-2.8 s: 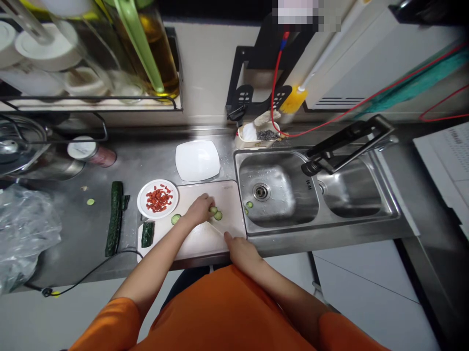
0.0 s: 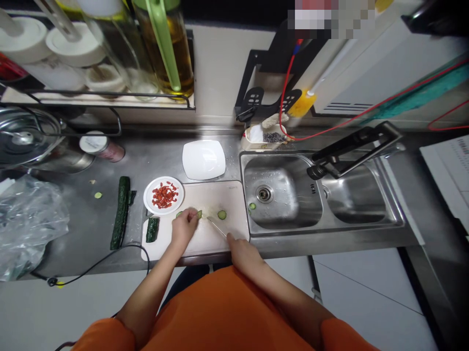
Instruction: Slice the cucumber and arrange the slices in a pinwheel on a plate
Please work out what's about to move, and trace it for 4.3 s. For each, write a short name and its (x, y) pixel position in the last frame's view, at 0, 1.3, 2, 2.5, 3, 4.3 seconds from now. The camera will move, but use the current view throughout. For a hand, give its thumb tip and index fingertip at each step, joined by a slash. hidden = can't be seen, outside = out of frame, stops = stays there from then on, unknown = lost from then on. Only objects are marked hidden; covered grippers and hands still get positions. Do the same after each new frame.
thin cucumber slice: (222, 214) (223, 214) (204, 214) stops
thin cucumber slice: (199, 214) (180, 216) stops
left hand: (195, 215)/(195, 215) (220, 214)/(225, 211) (203, 210)/(207, 213) (203, 217)/(202, 210) stops

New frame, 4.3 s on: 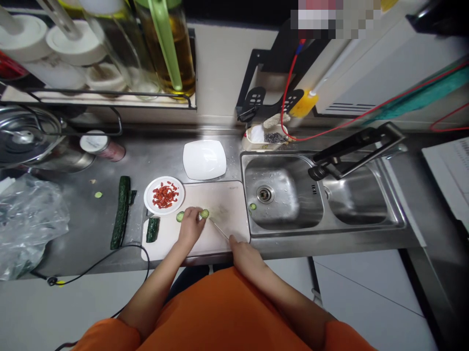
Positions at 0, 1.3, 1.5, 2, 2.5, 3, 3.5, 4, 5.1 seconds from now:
kitchen knife with black handle: (223, 234) (234, 218) (242, 209) stops
white square plate: (204, 159) (204, 159) (204, 159) (204, 159) (206, 160) (210, 178) (212, 203) stops
thin cucumber slice: (204, 214) (181, 217) (182, 217) (182, 217) (182, 217) (182, 217) hidden hidden (185, 217)
left hand: (203, 217)/(203, 211) (175, 219)/(176, 217) (177, 217)/(177, 214) (181, 176)/(180, 171) (190, 170)/(188, 166) (193, 191)/(189, 189) (196, 216)/(191, 213) (194, 215)/(190, 211) (185, 216)/(181, 217)
right hand: (240, 252)/(232, 243) (242, 241)/(235, 223) (244, 232)/(239, 213) (239, 227)/(235, 213) (228, 166)/(227, 164) (234, 188)/(233, 183) (237, 211)/(235, 206) (235, 211)/(236, 207) (214, 218)/(210, 216)

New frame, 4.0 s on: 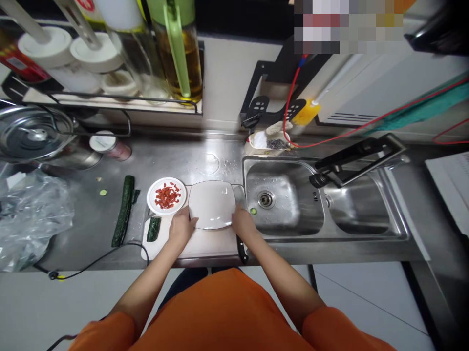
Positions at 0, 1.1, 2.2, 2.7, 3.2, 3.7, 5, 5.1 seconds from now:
thin cucumber slice: hidden (185, 218) (211, 196) (212, 191) (212, 190) stops
left hand: (194, 217)/(191, 212) (185, 217)/(182, 218) (210, 194)/(210, 190) (209, 183)/(211, 183) (209, 182)/(209, 181) (208, 190)/(211, 189) (203, 190)/(205, 188) (192, 193)/(194, 189)
right hand: (235, 215)/(236, 211) (214, 221)/(210, 218) (217, 199)/(216, 201) (215, 191)/(213, 195) (216, 196)/(214, 195) (216, 201)/(211, 194) (215, 203)/(212, 195) (217, 205)/(214, 198)

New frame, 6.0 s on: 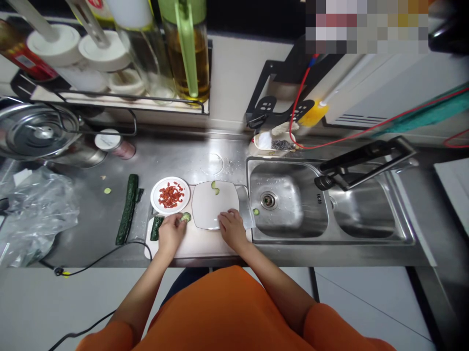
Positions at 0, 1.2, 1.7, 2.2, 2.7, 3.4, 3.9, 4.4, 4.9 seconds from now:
thin cucumber slice: (185, 216) (212, 215) (215, 209) (214, 189) stops
left hand: (184, 219)/(182, 216) (207, 207)/(210, 216) (213, 210)/(213, 205) (211, 190)/(211, 187) (211, 191)/(211, 189) (211, 191)/(211, 188) (210, 190)/(210, 188) (209, 191)/(212, 191) (210, 191)/(212, 191)
right hand: (221, 221)/(217, 218) (216, 211)/(216, 212) (221, 208)/(220, 209) (221, 184)/(219, 186) stops

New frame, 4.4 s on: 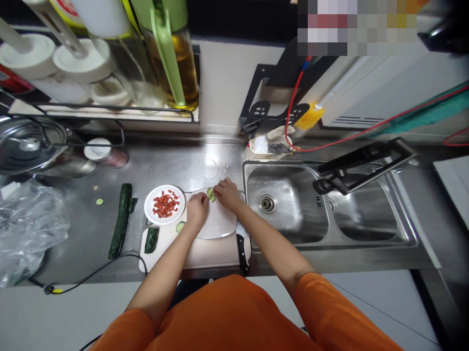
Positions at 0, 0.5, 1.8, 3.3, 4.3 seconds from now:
thin cucumber slice: (180, 226) (180, 226) (180, 227) (209, 230) (228, 212)
left hand: (205, 198)/(208, 198) (205, 198)/(207, 198) (178, 230)/(177, 224) (206, 217)/(212, 226) (225, 215)/(224, 218)
right hand: (215, 191)/(215, 193) (216, 191)/(216, 193) (216, 234)/(215, 238) (210, 231)/(209, 230) (234, 208)/(233, 208)

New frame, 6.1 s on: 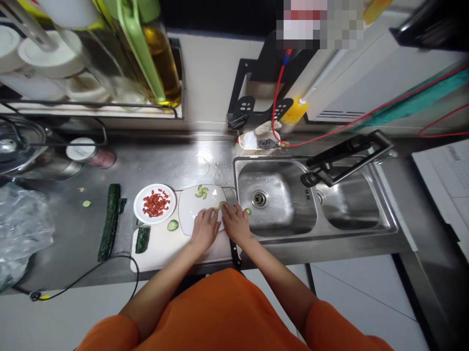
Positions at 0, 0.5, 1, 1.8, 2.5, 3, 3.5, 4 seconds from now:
thin cucumber slice: (173, 225) (173, 225) (173, 225) (175, 226) (206, 224) (214, 221) (220, 208) (220, 207)
left hand: (218, 221)/(219, 210) (212, 220)/(214, 209) (168, 229)/(164, 222) (174, 226)/(172, 224) (201, 216)/(204, 221) (211, 219)/(211, 214) (214, 205)/(218, 204) (214, 202)/(219, 201)
right hand: (224, 218)/(221, 206) (224, 216)/(222, 205) (213, 223)/(211, 217) (204, 227)/(201, 223) (211, 222)/(209, 223) (221, 220)/(219, 221) (226, 210)/(225, 208) (226, 208)/(225, 206)

